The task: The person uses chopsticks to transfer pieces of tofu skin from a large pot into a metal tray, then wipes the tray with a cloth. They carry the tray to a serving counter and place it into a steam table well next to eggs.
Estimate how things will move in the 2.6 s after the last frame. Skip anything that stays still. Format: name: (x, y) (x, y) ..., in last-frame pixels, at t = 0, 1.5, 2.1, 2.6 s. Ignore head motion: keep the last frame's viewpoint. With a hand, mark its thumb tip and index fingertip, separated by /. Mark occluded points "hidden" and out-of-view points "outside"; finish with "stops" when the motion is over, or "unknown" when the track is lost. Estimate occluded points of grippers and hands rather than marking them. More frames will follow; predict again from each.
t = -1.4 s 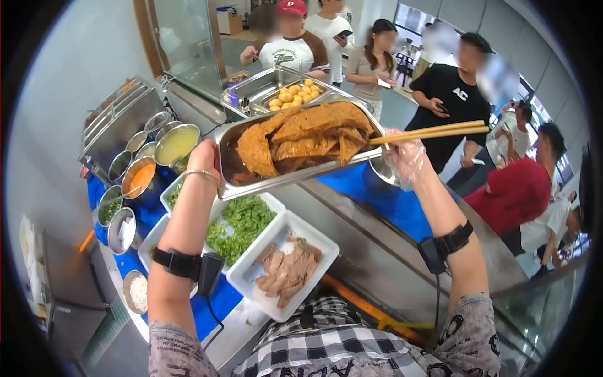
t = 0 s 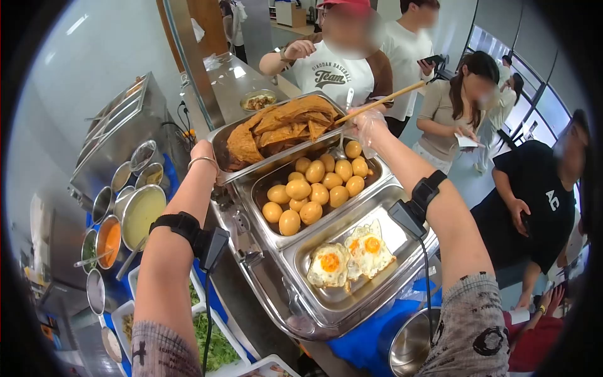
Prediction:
pair of long wooden chopsticks: (381, 102) (367, 106) (368, 112) (368, 112)
left hand: (206, 147)/(209, 149) (219, 160)/(218, 159) (223, 156)/(219, 155) (207, 123)/(197, 115)
right hand: (347, 109)/(349, 113) (356, 129)/(354, 125) (381, 133)/(377, 126) (395, 141)/(375, 121)

